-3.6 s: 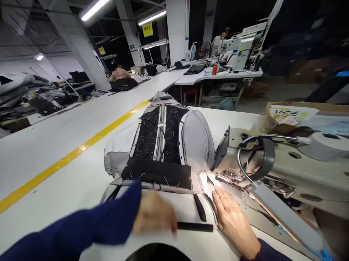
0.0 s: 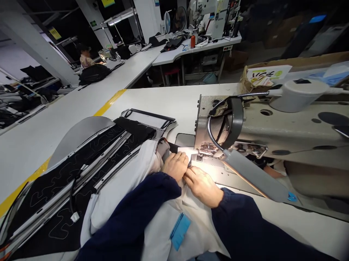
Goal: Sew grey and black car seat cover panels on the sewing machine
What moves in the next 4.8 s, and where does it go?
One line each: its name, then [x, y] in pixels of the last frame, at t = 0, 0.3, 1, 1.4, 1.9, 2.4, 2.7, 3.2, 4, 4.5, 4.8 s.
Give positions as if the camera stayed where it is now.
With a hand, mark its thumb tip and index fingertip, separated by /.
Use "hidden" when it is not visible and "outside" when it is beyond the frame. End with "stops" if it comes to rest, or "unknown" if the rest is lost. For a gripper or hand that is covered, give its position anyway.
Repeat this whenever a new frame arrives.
grey and black car seat cover: [112, 181] [114, 181] [122, 176] [123, 176] [122, 176] [124, 173] [125, 173] [122, 171] [73, 181] [105, 185] [107, 178]
left hand: [185, 161]/[186, 157] [189, 162]/[190, 158] [199, 162]/[198, 161] [195, 163]/[198, 162] [195, 164]/[198, 165] [194, 161]/[198, 163] [191, 156]/[197, 157] [196, 162]/[196, 163] [145, 180]/[155, 140] [149, 221]/[144, 177] [190, 195]/[195, 188]
right hand: [185, 178]/[185, 181] [190, 178]/[189, 180] [201, 175]/[198, 178] [197, 184]/[189, 179] [195, 187]/[193, 186] [197, 179]/[194, 179] [192, 192]/[187, 181] [186, 187]/[185, 182] unknown

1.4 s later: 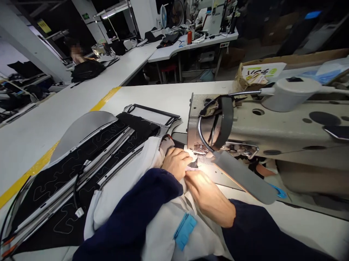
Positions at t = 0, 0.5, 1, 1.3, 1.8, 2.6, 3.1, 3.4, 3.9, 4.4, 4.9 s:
grey and black car seat cover: [115, 178] [114, 177] [117, 174] [117, 174] [114, 172] [54, 187] [93, 188] [96, 180] [108, 163] [107, 170] [105, 171]
left hand: [189, 162]/[192, 161] [189, 163]/[192, 163] [189, 160]/[193, 162] [185, 155]/[191, 156] [191, 161]/[191, 162] [133, 183]/[145, 140] [140, 223]/[137, 178] [182, 196]/[188, 189] [187, 165]/[187, 160] [189, 164]/[186, 160] [190, 181]/[192, 179]
right hand: [190, 184]/[183, 179] [188, 186]/[187, 186] [192, 178]/[189, 178] [185, 191]/[181, 181] [180, 186]/[179, 182] unknown

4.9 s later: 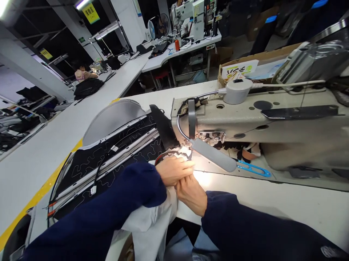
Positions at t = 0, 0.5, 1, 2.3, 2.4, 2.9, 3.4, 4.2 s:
left hand: [186, 172]/[188, 171] [182, 156]/[181, 160] [183, 156]/[181, 158] [187, 161]/[187, 162] [188, 159]/[187, 160] [183, 158]/[184, 160] [186, 158]/[188, 157] [184, 158]/[184, 158]
right hand: [180, 183]/[177, 174] [181, 180]/[179, 173] [182, 180]/[181, 172] [186, 179]/[183, 174] [187, 177]/[184, 172] [182, 184]/[181, 174] [182, 181]/[180, 173] [181, 180]/[180, 172]

